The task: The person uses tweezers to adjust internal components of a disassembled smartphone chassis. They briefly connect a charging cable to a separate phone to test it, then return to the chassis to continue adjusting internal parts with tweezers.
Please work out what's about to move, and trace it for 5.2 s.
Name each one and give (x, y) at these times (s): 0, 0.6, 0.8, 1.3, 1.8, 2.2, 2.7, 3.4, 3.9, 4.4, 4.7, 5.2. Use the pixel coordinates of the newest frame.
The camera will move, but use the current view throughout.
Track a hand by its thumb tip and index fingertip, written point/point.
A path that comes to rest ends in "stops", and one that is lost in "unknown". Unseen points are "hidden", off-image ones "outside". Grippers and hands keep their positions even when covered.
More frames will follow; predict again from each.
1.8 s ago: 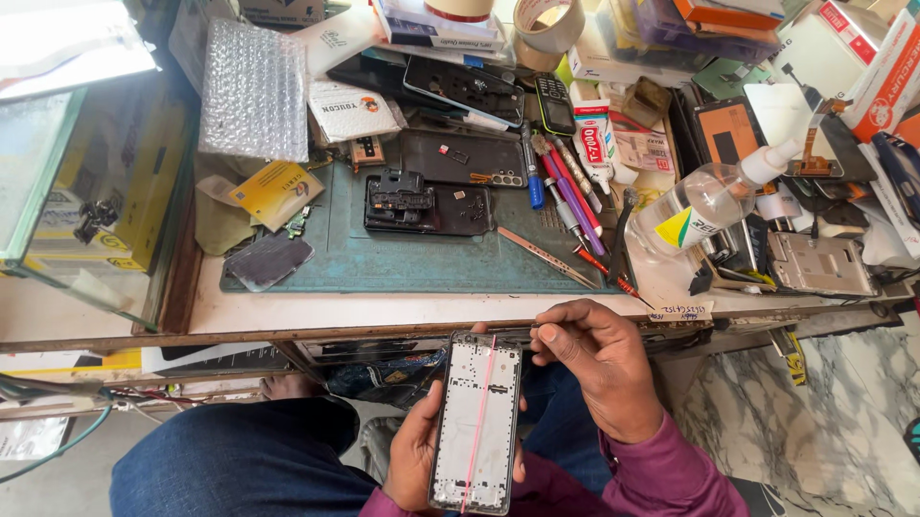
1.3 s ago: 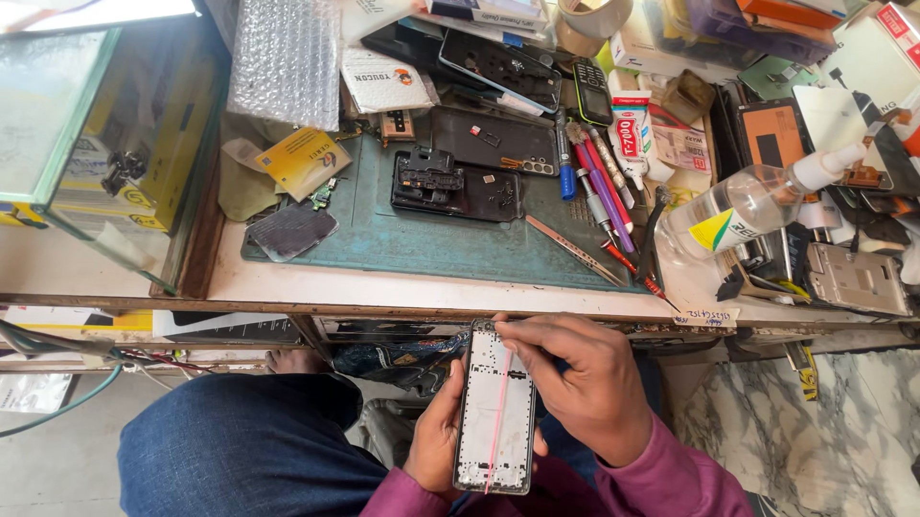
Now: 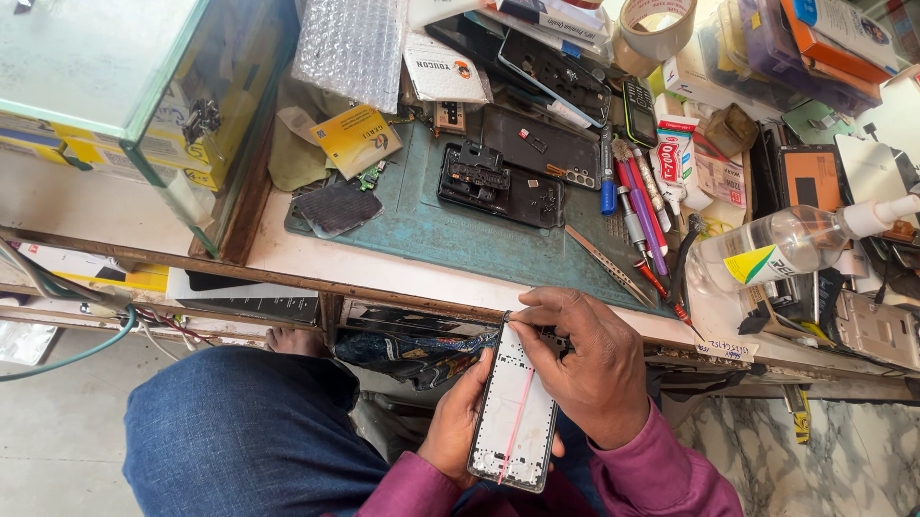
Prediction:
white phone chassis with pink rubber band: (517, 404) (521, 404) (522, 401) (521, 403) (522, 401) (492, 389) (479, 385) (493, 385) (493, 387) (490, 375) (484, 366) (480, 360)
metal tweezers: (607, 266) (607, 266) (607, 266) (607, 266) (607, 266) (607, 266) (604, 263) (531, 500) outside outside outside outside
left hand: (480, 352)/(544, 374) (485, 350)/(545, 373) (485, 350)/(545, 375) (485, 351)/(539, 365) (483, 351)/(544, 367) (440, 338)/(527, 347) (429, 329)/(503, 308) (432, 326)/(500, 289) (434, 324)/(504, 287) (427, 327)/(514, 312) (418, 327)/(521, 330) (413, 327)/(519, 331)
right hand: (517, 327)/(532, 297) (515, 355)/(540, 336) (519, 349)/(548, 330) (513, 353)/(542, 337) (520, 355)/(546, 337) (568, 263)/(567, 248) (615, 276)/(617, 240) (502, 481)/(506, 469) (495, 504)/(497, 494) (500, 505)/(496, 500) outside/(486, 499) (480, 507)/(480, 498)

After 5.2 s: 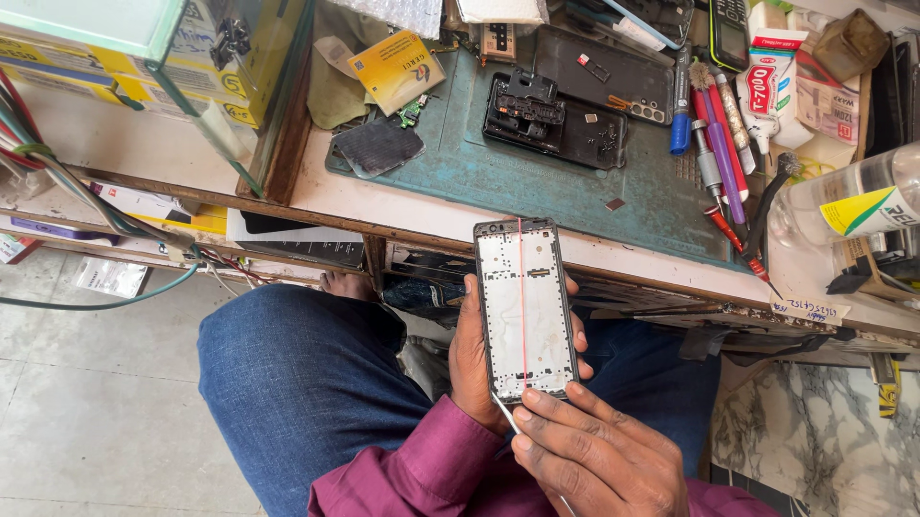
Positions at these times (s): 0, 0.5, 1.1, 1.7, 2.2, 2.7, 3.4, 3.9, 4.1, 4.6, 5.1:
metal tweezers: (543, 468) (539, 463) (563, 465) (565, 466) (557, 463) (541, 458) (543, 459) (545, 461) (546, 462) (564, 455) (567, 456)
left hand: (457, 274)/(567, 281) (454, 272)/(563, 276) (459, 274)/(566, 279) (457, 277)/(566, 279) (453, 276)/(562, 278) (449, 275)/(559, 275) stops
right hand: (520, 450)/(520, 442) (517, 441)/(515, 436) (535, 441)/(541, 432) (533, 446)/(540, 431) (523, 447)/(524, 432) (514, 442)/(518, 432) (508, 431)/(507, 420) (505, 423)/(507, 410) (503, 418)/(505, 408) (517, 412)/(526, 402) (520, 426)/(529, 415)

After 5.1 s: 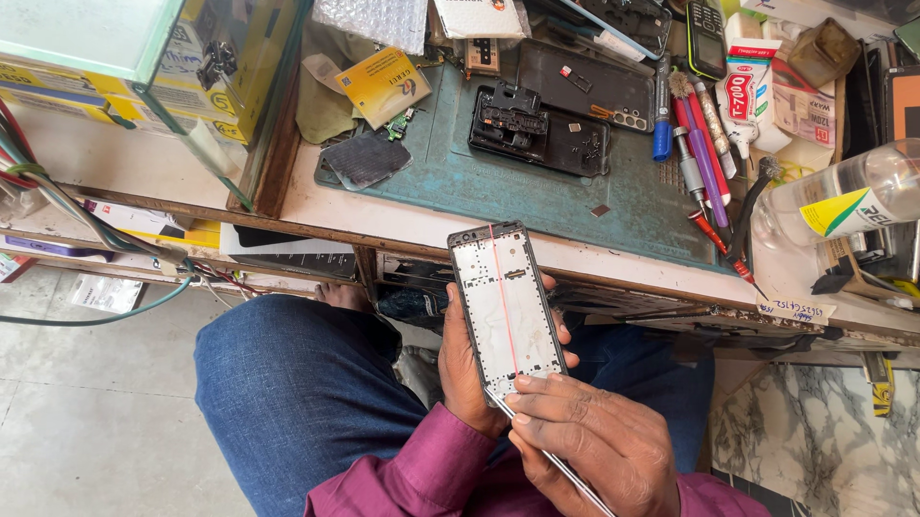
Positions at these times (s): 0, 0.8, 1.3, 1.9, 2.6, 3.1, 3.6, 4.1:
metal tweezers: (555, 460) (529, 464) (536, 452) (541, 451) (527, 443) (527, 410) (544, 441) (531, 408)
left hand: (438, 282)/(546, 276) (434, 284)/(539, 274) (435, 285)/(539, 275) (439, 289)/(543, 281) (434, 287)/(536, 277) (439, 292)/(526, 278) stops
right hand: (513, 432)/(522, 421) (498, 432)/(499, 423) (499, 421)/(505, 406) (506, 421)/(511, 410) (491, 399)/(494, 391) (491, 377)/(490, 360) (499, 408)/(504, 399) (489, 374)/(488, 355)

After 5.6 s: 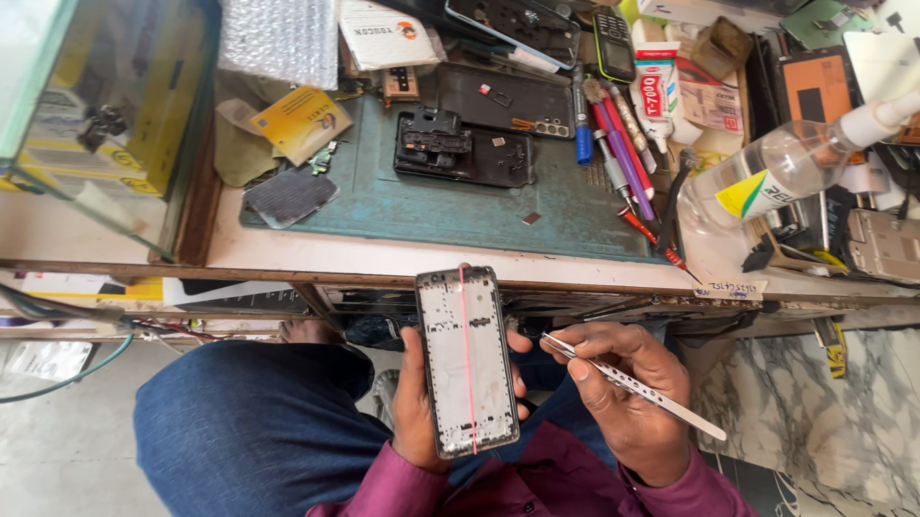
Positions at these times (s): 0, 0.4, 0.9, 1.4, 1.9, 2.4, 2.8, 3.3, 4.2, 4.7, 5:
white phone chassis with pink rubber band: (467, 360) (479, 365) (479, 370) (490, 383) stops
metal tweezers: (634, 386) (609, 409) (658, 397) (678, 439) (565, 466) (548, 476) (540, 474) (538, 482) (546, 472) (526, 497) (534, 494)
left hand: (396, 331)/(494, 310) (416, 332)/(502, 315) (419, 327)/(511, 314) (438, 325)/(498, 283) (433, 319)/(501, 284) (431, 317)/(498, 281) (435, 319)/(501, 285) stops
right hand: (576, 367)/(580, 352) (560, 377)/(570, 361) (607, 388)/(593, 347) (730, 471)/(591, 394) (514, 460)/(515, 429) (496, 476)/(495, 456) (494, 464)/(493, 447) (494, 483)/(493, 464) (492, 471)/(496, 450) (486, 476)/(487, 464) (488, 468)/(488, 456)

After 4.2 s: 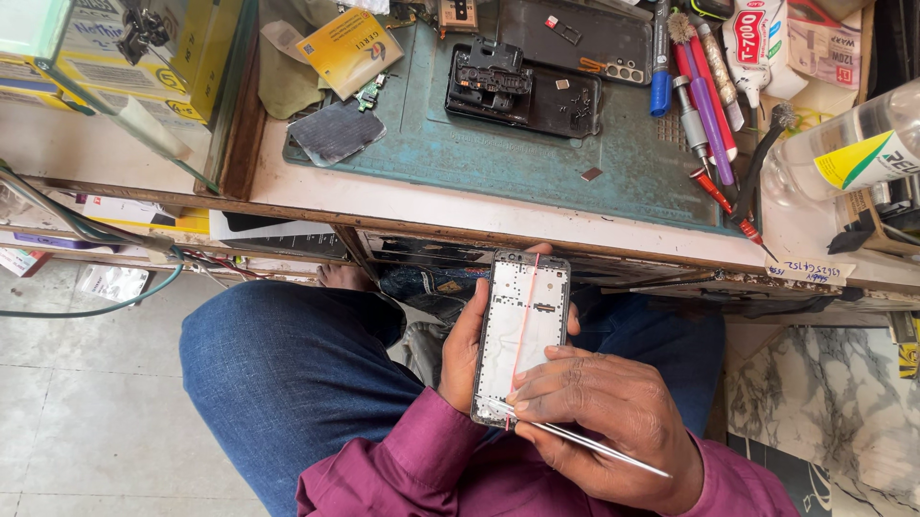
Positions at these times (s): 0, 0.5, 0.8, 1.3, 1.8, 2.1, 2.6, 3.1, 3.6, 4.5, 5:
metal tweezers: (578, 439) (555, 461) (563, 458) (572, 457) (571, 453) (580, 447) (578, 450) (586, 461) (588, 464) (574, 464) (602, 464)
left hand: (477, 274)/(548, 248) (475, 274)/(546, 248) (477, 275)/(547, 246) (478, 275)/(548, 247) (477, 275)/(548, 247) (482, 276)/(550, 250) (485, 276)/(555, 250) (482, 275)/(555, 250) (484, 274)/(559, 249) (488, 275)/(560, 252) (495, 276)/(568, 256)
right hand: (521, 431)/(528, 412) (515, 435)/(517, 424) (518, 428)/(520, 416) (517, 429)/(527, 413) (519, 437)/(528, 420) (520, 432)/(529, 417) (534, 422)/(538, 410) (530, 444)/(539, 427) (540, 464)/(542, 441) (518, 455)/(528, 439) (549, 455)/(559, 442)

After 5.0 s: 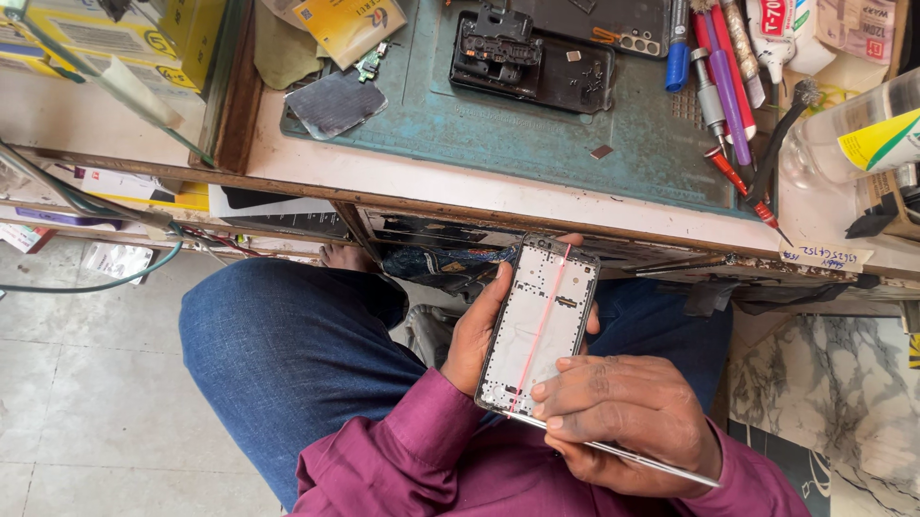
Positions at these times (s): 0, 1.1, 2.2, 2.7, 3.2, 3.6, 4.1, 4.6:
white phone chassis with pink rubber band: (536, 329) (556, 334) stops
metal tweezers: (604, 448) (595, 446) (601, 448) (587, 458) (607, 447) (608, 445) (592, 455) (608, 446)
left hand: (499, 258)/(575, 239) (523, 268)/(586, 249) (519, 267)/(588, 250) (521, 273)/(587, 252) (524, 274)/(594, 252) (524, 274)/(592, 251) (517, 277)/(581, 257) (521, 275)/(587, 249)
right hand: (550, 439)/(560, 425) (533, 430)/(547, 420) (540, 441)/(550, 423) (528, 435)/(543, 427) (542, 437)/(561, 421) (552, 438)/(564, 420) (530, 438)/(547, 422) (544, 439)/(563, 422)

